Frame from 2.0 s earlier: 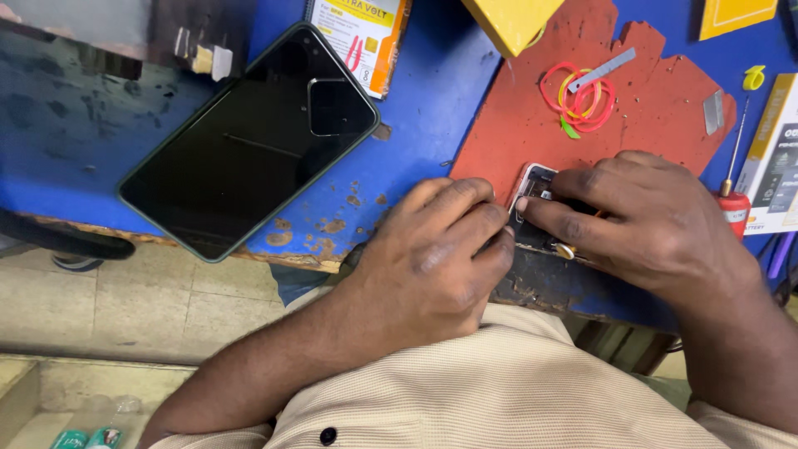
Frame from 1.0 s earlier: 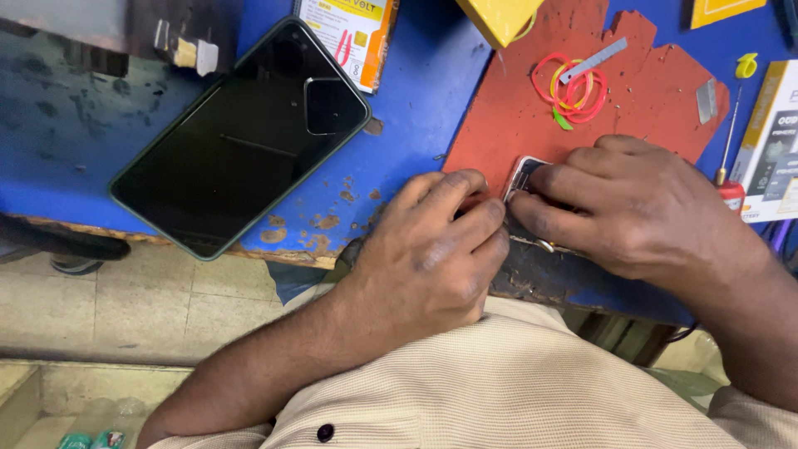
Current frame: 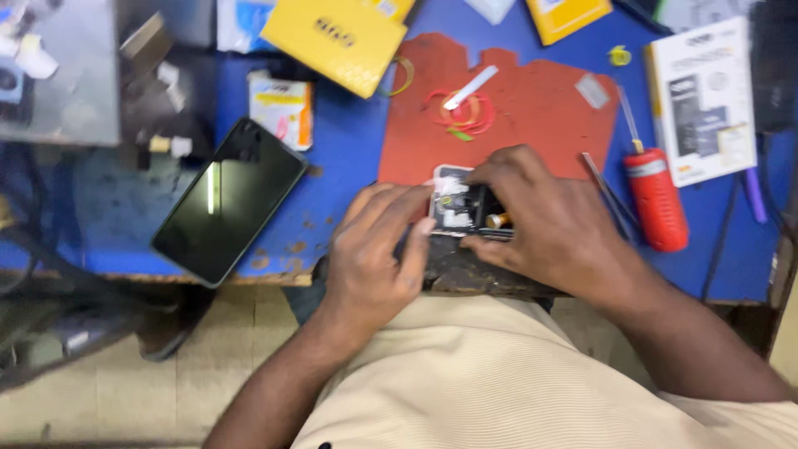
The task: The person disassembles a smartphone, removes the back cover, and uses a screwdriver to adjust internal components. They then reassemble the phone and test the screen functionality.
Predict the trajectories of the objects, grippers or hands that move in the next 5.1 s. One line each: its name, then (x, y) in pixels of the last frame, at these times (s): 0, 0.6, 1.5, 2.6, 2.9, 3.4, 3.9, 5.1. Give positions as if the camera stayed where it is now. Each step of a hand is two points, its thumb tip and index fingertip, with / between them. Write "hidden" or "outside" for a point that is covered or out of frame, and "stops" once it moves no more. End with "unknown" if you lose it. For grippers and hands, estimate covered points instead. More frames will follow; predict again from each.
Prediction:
opened smartphone with exposed internals: (489, 207) (506, 202) (506, 202) (506, 202) (506, 202) (494, 194) (467, 223) (469, 307)
gold precision screwdriver: (501, 220) outside hidden (673, 144) (554, 199) (529, 196) (520, 243) (575, 274)
dark phone wrapped in rubber bands: hidden outside (532, 88) outside hidden hidden hidden hidden
left hand: (425, 220)/(428, 187) (429, 221)/(439, 197) (457, 131)/(433, 87) outside outside (369, 223)/(364, 184) (456, 196)/(445, 123) (484, 272)/(497, 240)
right hand: (473, 246)/(477, 179) (623, 12)/outside (539, 125)/(566, 30) (611, 137)/(616, 106) (523, 228)/(525, 146) (512, 240)/(518, 162) (473, 283)/(496, 190) (532, 283)/(541, 257)

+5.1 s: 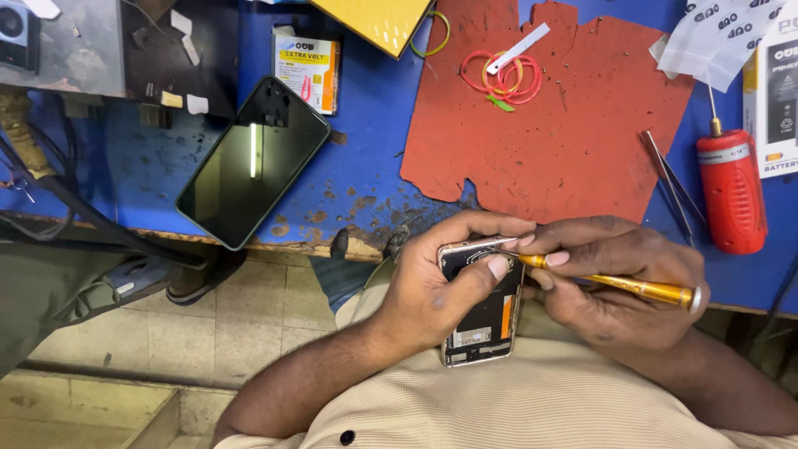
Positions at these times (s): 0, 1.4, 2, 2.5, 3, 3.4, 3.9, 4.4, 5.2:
opened smartphone with exposed internals: (480, 302) (488, 304) (487, 308) (489, 308) (489, 316) (492, 322) (493, 326) (488, 302) (453, 180)
gold precision screwdriver: (605, 278) (640, 267) (624, 269) (680, 252) (549, 245) (538, 247) (535, 261) (769, 145) (670, 197)
left hand: (499, 266)/(519, 232) (495, 263)/(530, 230) (492, 270)/(528, 241) (494, 272)/(524, 215) (502, 278)/(523, 192) (503, 277)/(523, 198) (498, 279)/(512, 200) (498, 255)/(511, 212) (508, 171)/(509, 136)
right hand: (552, 283)/(566, 255) (565, 267)/(585, 242) (563, 276)/(584, 244) (607, 260)/(612, 239) (529, 278)/(534, 242) (531, 277)/(549, 253) (526, 288)/(556, 264) (704, 148)/(655, 178) (645, 189)/(632, 195)

